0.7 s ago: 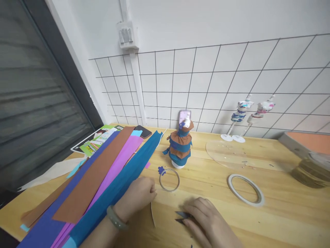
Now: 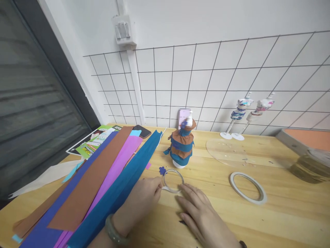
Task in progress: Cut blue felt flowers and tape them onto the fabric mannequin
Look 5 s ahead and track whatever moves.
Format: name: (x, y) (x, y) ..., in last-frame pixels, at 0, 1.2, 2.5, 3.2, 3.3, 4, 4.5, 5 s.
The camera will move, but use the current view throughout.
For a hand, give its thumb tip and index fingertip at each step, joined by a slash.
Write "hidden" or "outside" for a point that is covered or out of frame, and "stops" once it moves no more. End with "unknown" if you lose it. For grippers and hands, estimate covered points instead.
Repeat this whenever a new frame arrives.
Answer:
thin, nearly empty tape roll: (173, 180) (191, 181) (186, 186) (196, 190) (199, 189) (195, 188) stops
yellow-green thread snips: (183, 222) (183, 222) (183, 222) (183, 222) (183, 222) (186, 220) (200, 206) (195, 202)
left hand: (158, 186)/(159, 193) (180, 197)/(177, 197) (180, 192)/(181, 194) (185, 204)/(181, 199) (185, 204)/(181, 198) (180, 191)/(174, 186) (182, 191)/(177, 189) (180, 189)/(178, 192)
right hand: (182, 214)/(176, 199) (184, 208)/(178, 193) (192, 208)/(185, 205) (193, 201)/(188, 202) (194, 199)/(190, 201) (195, 223)/(193, 229) (208, 207)/(205, 209) (198, 204)/(193, 201)

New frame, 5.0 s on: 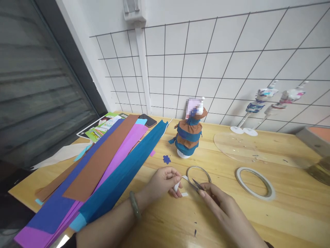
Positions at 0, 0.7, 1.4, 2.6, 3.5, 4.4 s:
yellow-green thread snips: (201, 188) (200, 189) (198, 198) (204, 194) (207, 190) (207, 191)
left hand: (183, 176)/(181, 179) (183, 175)/(186, 182) (188, 183)/(190, 197) (193, 201)/(195, 199) (192, 202)/(190, 186) (190, 192)/(190, 194)
right hand: (200, 193)/(195, 189) (196, 196)/(192, 187) (194, 200)/(187, 193) (192, 195)/(191, 187) (195, 190)/(197, 189) (193, 190)/(195, 187)

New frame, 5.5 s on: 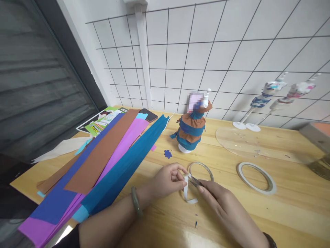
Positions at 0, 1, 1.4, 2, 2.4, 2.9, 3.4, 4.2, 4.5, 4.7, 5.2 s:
yellow-green thread snips: (199, 184) (194, 189) (195, 187) (224, 178) (235, 193) stops
left hand: (190, 184)/(188, 176) (191, 194)/(196, 188) (190, 193)/(191, 168) (182, 180)/(185, 162) (187, 186)/(193, 180) (189, 193)/(196, 187) (189, 195)/(196, 188) (194, 193)/(196, 194) (192, 184)/(194, 192) (190, 186)/(195, 187) (192, 191)/(196, 195)
right hand: (199, 187)/(191, 184) (195, 192)/(190, 196) (195, 193)/(190, 185) (222, 180)/(221, 178) (202, 190)/(201, 177) (201, 194)/(199, 185) (203, 194)/(197, 190) (200, 191)/(197, 191) (201, 194)/(192, 187) (200, 194)/(193, 186) (199, 191)/(198, 193)

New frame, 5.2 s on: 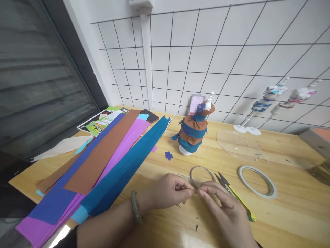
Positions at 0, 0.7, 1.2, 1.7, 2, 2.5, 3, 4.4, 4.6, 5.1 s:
left hand: (194, 193)/(198, 197) (195, 194)/(200, 202) (193, 196)/(192, 209) (191, 198)/(202, 195) (191, 191)/(199, 192) (176, 157)/(173, 176) (196, 144)/(187, 136) (205, 137)/(177, 123) stops
right hand: (201, 193)/(199, 195) (203, 197)/(194, 186) (202, 197)/(193, 188) (202, 198)/(203, 202) (205, 197)/(197, 191) (204, 192)/(201, 192) (211, 187)/(205, 177) (214, 140)/(221, 136) (212, 138)/(218, 134) (209, 143)/(211, 137)

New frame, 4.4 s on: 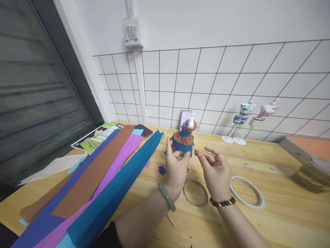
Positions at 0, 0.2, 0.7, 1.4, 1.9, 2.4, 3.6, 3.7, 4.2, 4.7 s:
left hand: (191, 152)/(167, 139) (190, 152)/(167, 139) (191, 152)/(169, 138) (192, 151)/(172, 137) (192, 151)/(173, 136) (190, 150)/(172, 136) (190, 150)/(174, 136) (190, 150)/(174, 136) (178, 151)/(169, 139) (165, 165)/(159, 167)
right hand: (199, 153)/(205, 149) (197, 152)/(203, 147) (195, 156)/(196, 151) (197, 159)/(199, 146) (195, 160)/(200, 143) (200, 156)/(205, 142) (199, 155)/(199, 143) (199, 154)/(199, 143) (207, 148)/(205, 146) (176, 180)/(187, 195)

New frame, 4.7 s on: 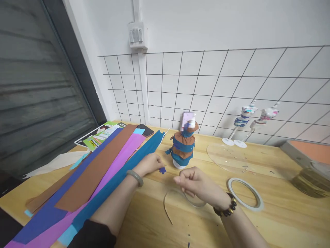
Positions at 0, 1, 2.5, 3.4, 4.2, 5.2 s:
blue felt flower: (162, 170) (171, 169) (185, 160) (191, 152) (191, 150) (191, 148)
left hand: (166, 164)/(160, 166) (172, 170)/(170, 168) (183, 156)/(182, 161) (189, 152)/(188, 157) (189, 151)/(189, 158) (188, 151)/(186, 158)
right hand: (176, 177)/(186, 192) (170, 173)/(172, 175) (187, 161)/(188, 163) (195, 150)/(194, 155) (195, 149)/(192, 154) (198, 147)/(197, 153)

